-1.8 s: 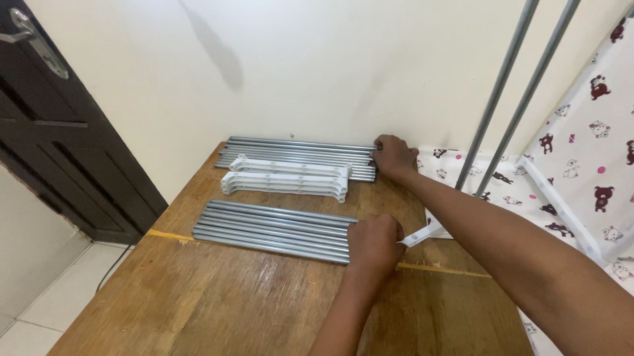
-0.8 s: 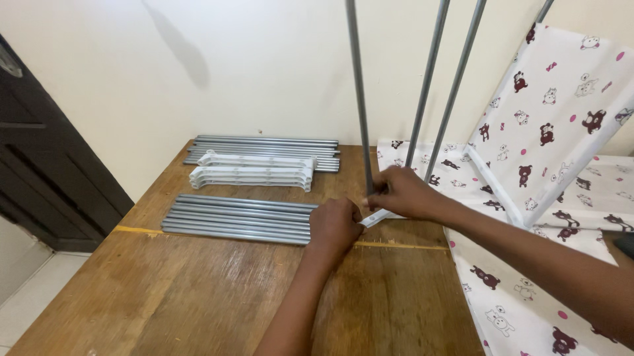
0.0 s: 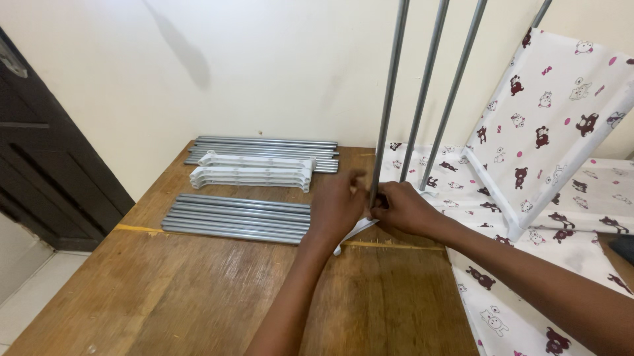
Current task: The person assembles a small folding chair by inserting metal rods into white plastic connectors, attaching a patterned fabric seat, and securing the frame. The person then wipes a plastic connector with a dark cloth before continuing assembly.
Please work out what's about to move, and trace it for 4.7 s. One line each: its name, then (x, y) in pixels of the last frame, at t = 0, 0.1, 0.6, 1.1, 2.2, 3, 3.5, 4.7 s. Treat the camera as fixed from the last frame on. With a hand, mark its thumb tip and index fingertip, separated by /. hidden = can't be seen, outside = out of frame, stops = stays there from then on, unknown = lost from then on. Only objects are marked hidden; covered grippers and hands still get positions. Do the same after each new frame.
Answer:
white plastic connector: (369, 222) (371, 223) (374, 222) (373, 197) (363, 202) (370, 200) (356, 210) (349, 217)
metal rod: (456, 87) (452, 85) (451, 82) (471, 57) (454, 75) (443, 66) (446, 72) (447, 75)
metal rod: (423, 91) (420, 89) (417, 86) (435, 68) (426, 86) (420, 75) (421, 84) (420, 85)
metal rod: (389, 99) (386, 97) (389, 93) (395, 77) (396, 80) (395, 83) (395, 89) (390, 92)
metal rod: hidden hidden hidden hidden (256, 140) (214, 98) (368, 96) (350, 100)
left hand: (364, 187)/(364, 171) (382, 179)/(374, 166) (383, 174)/(374, 172) (355, 215)/(352, 206) (342, 213)/(341, 209) (349, 214)/(342, 211) (358, 218)/(342, 214) (352, 169)/(347, 155)
right hand: (373, 212)/(377, 206) (372, 211)/(375, 204) (372, 210)/(374, 203) (376, 192)/(384, 187) (326, 147)/(323, 146) (318, 148)/(317, 141) (355, 196)/(367, 192) (352, 204)/(358, 200)

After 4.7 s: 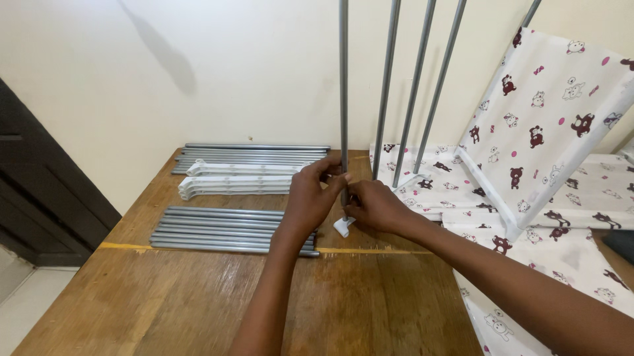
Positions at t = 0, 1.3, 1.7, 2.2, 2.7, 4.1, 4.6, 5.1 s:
white plastic connector: (347, 223) (347, 206) (240, 179) (174, 200) (179, 203) (119, 298) (130, 259) (128, 268)
metal rod: (442, 77) (376, 50) (358, 86) (283, 105) (285, 128) (241, 175) (232, 178) (235, 174)
metal rod: (414, 87) (386, 62) (370, 117) (293, 133) (293, 155) (234, 207) (221, 210) (229, 211)
metal rod: (384, 95) (406, 74) (377, 160) (305, 171) (300, 189) (238, 238) (226, 244) (232, 249)
metal rod: (344, 104) (442, 89) (386, 214) (314, 219) (305, 235) (238, 281) (221, 288) (225, 296)
bear-patterned fabric sheet: (441, 188) (441, 188) (426, 178) (416, 179) (446, 112) (377, 234) (382, 215) (373, 196)
left hand: (348, 175)/(342, 161) (338, 176)/(358, 184) (241, 154)/(259, 155) (174, 172)/(193, 172) (182, 176)/(200, 178) (149, 200)/(135, 195) (283, 165)/(283, 157) (286, 156)/(286, 159)
right hand: (348, 210)/(354, 206) (370, 231)/(363, 225) (418, 206)/(417, 193) (422, 155)/(422, 160) (476, 70)/(474, 76) (310, 193)/(306, 184) (318, 169)/(319, 163) (329, 147)/(326, 142)

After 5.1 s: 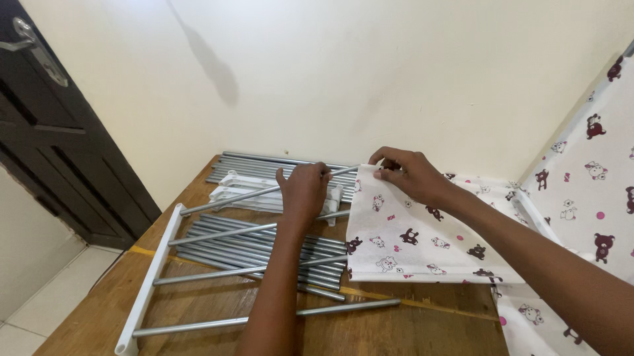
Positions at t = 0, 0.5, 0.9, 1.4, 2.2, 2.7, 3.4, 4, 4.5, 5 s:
white plastic connector: (153, 276) (106, 270) (104, 263) (104, 263) (123, 257) (138, 266) (116, 283) (125, 276) (126, 275) (136, 272)
metal rod: (271, 190) (241, 181) (239, 179) (241, 180) (252, 182) (263, 192) (257, 205) (263, 203) stops
metal rod: (260, 227) (235, 222) (237, 221) (238, 222) (253, 221) (258, 224) (255, 236) (260, 230) (258, 229) (265, 229)
metal rod: (258, 269) (230, 270) (230, 268) (231, 269) (245, 266) (250, 262) (250, 271) (256, 261) (253, 262) (260, 265)
metal rod: (243, 320) (225, 324) (228, 322) (228, 322) (240, 320) (245, 310) (239, 315) (234, 301) (245, 300) (252, 306)
bear-patterned fabric sheet: (421, 237) (420, 233) (418, 236) (418, 236) (415, 245) (447, 234) (447, 244) (455, 237) (449, 244) (445, 244)
left hand: (327, 177)/(326, 179) (308, 174)/(314, 170) (312, 177)/(318, 173) (312, 178)/(318, 174) (323, 183)/(327, 181) (328, 183)/(329, 174) (341, 332)/(341, 310) (344, 296)/(349, 292) (345, 295)/(356, 289) (249, 240)/(243, 241)
right hand: (376, 175)/(373, 168) (367, 171)/(362, 170) (366, 172)/(361, 173) (368, 174)/(362, 175) (362, 181)/(351, 170) (368, 296)/(358, 272) (386, 290)/(380, 279) (398, 287)/(397, 277) (391, 297)/(384, 282) (378, 289)/(382, 275)

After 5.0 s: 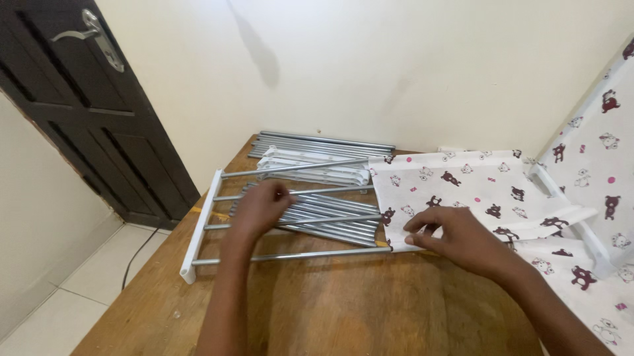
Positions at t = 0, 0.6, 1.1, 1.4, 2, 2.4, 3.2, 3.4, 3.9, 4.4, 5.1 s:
white plastic connector: (203, 222) (194, 213) (198, 184) (231, 167) (291, 183) (294, 180) (251, 199) (266, 230) (268, 281) (275, 288) (279, 288)
metal rod: (302, 166) (296, 160) (305, 133) (328, 124) (300, 124) (470, 118) (477, 175) (478, 188) (462, 202) (473, 193) (476, 200)
metal rod: (305, 192) (295, 185) (306, 158) (331, 150) (303, 151) (491, 141) hidden hidden hidden hidden hidden
metal rod: (301, 222) (294, 214) (304, 190) (331, 181) (309, 189) (524, 167) (508, 233) (506, 266) (515, 264) (523, 262) (524, 273)
metal rod: (295, 255) (293, 247) (302, 228) (331, 222) (311, 233) (541, 208) (516, 284) (518, 318) (534, 321) (553, 311) (557, 325)
bear-patterned fabric sheet: (466, 196) (455, 195) (464, 181) (451, 189) (422, 182) (415, 174) (375, 207) (379, 240) (386, 273) (395, 271) (398, 279)
bunch of metal rods: (312, 214) (312, 214) (312, 214) (312, 214) (312, 214) (312, 214) (312, 214) (312, 214) (312, 214) (302, 197) (311, 199)
left hand: (292, 200)/(286, 202) (195, 210)/(199, 224) (195, 182)/(205, 192) (229, 164)/(240, 176) (295, 181)/(294, 187) (298, 182)/(300, 185) (252, 204)/(256, 203) (265, 233)/(262, 214) (275, 222)/(256, 248) (263, 190)/(271, 218) (288, 222)/(325, 180)
right hand: (406, 237)/(408, 228) (369, 199)/(384, 192) (367, 172)/(381, 174) (355, 164)/(369, 170) (315, 167)/(332, 170) (310, 155)/(322, 157) (475, 172)/(475, 169) (469, 201)/(467, 199) (457, 220)/(457, 206) (465, 213)/(469, 200) (468, 220)/(473, 205)

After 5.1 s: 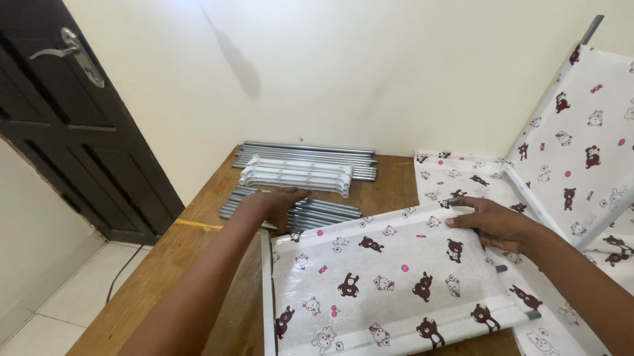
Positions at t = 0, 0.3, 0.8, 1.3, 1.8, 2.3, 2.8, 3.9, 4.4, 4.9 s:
white plastic connector: (267, 299) (271, 301) (266, 312) (266, 312) (266, 312) (270, 287) (273, 274) (303, 263) (297, 261) (288, 254)
metal rod: (452, 202) (453, 200) (441, 209) (441, 209) (441, 209) (440, 207) (440, 210) (456, 171) stops
metal rod: (500, 268) (501, 266) (492, 267) (490, 267) (487, 266) (484, 265) (477, 273) (494, 266) (492, 263) (489, 262)
metal rod: (533, 314) (534, 312) (522, 311) (520, 310) (518, 309) (517, 308) (504, 317) (522, 321) (518, 316) (512, 311)
bear-patterned fabric sheet: (384, 283) (386, 281) (378, 281) (378, 281) (378, 281) (371, 282) (357, 278) (359, 271) (358, 269) (349, 267)
white plastic connector: (299, 166) (299, 166) (299, 166) (299, 166) (294, 166) (466, 161) (501, 202) (510, 234) (511, 232) (510, 228)
bunch of metal rods: (297, 211) (303, 207) (281, 204) stops
left hand: (275, 234)/(309, 191) (294, 233)/(317, 194) (324, 222)/(328, 201) (316, 226)/(319, 216) (318, 222)/(326, 223) (384, 220)/(380, 209) (427, 214)/(419, 206) (454, 174)/(443, 177) stops
right hand: (446, 221)/(450, 206) (448, 219)/(451, 203) (441, 223)/(451, 199) (344, 186)/(346, 175) (328, 179)/(335, 171) (507, 190)/(504, 188) (518, 241)/(517, 226) (508, 221)/(487, 200) (505, 217)/(489, 199) (499, 217)/(486, 201)

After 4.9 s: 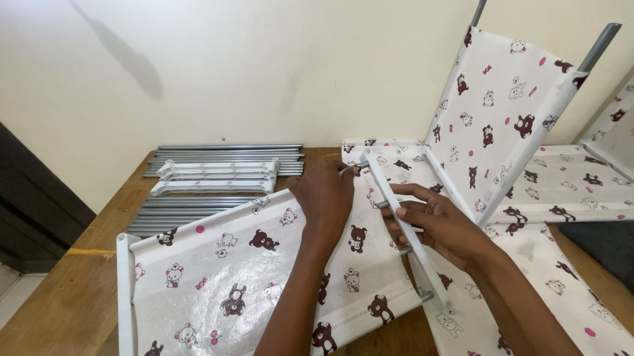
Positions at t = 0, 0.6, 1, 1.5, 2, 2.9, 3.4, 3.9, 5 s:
white plastic connector: (125, 302) (170, 304) (172, 301) (177, 303) (178, 302) (183, 300) (182, 299) (181, 299) (178, 304)
metal rod: (362, 165) (372, 170) (374, 167) (374, 164) (374, 161) (363, 156) (362, 156) (360, 156) hidden
metal rod: (405, 250) (420, 249) hidden hidden hidden hidden hidden hidden (418, 217)
metal rod: (427, 296) (451, 295) (450, 293) (453, 286) (450, 283) (444, 251) (442, 247) hidden (452, 250)
bear-patterned fabric sheet: (263, 280) (298, 271) (300, 264) (302, 262) (299, 260) (296, 254) (294, 253) (294, 254) (311, 249)
white plastic connector: (402, 222) (421, 226) (423, 227) (424, 219) (421, 216) (415, 199) (411, 196) (404, 193) (420, 209)
left hand: (352, 169)/(347, 172) (415, 243)/(405, 235) (418, 244)/(413, 241) (423, 242)/(416, 241) (424, 240)/(415, 234) (431, 242)/(417, 231) (434, 262)/(430, 249) (434, 256)/(431, 247) (180, 263)/(176, 281)
right hand: (398, 209)/(391, 192) (412, 210)/(405, 201) (417, 207)/(408, 199) (420, 203)/(407, 194) (416, 201)/(404, 192) (430, 216)/(418, 202) (428, 214)/(418, 205) (425, 209)/(415, 201) (415, 204)/(409, 191)

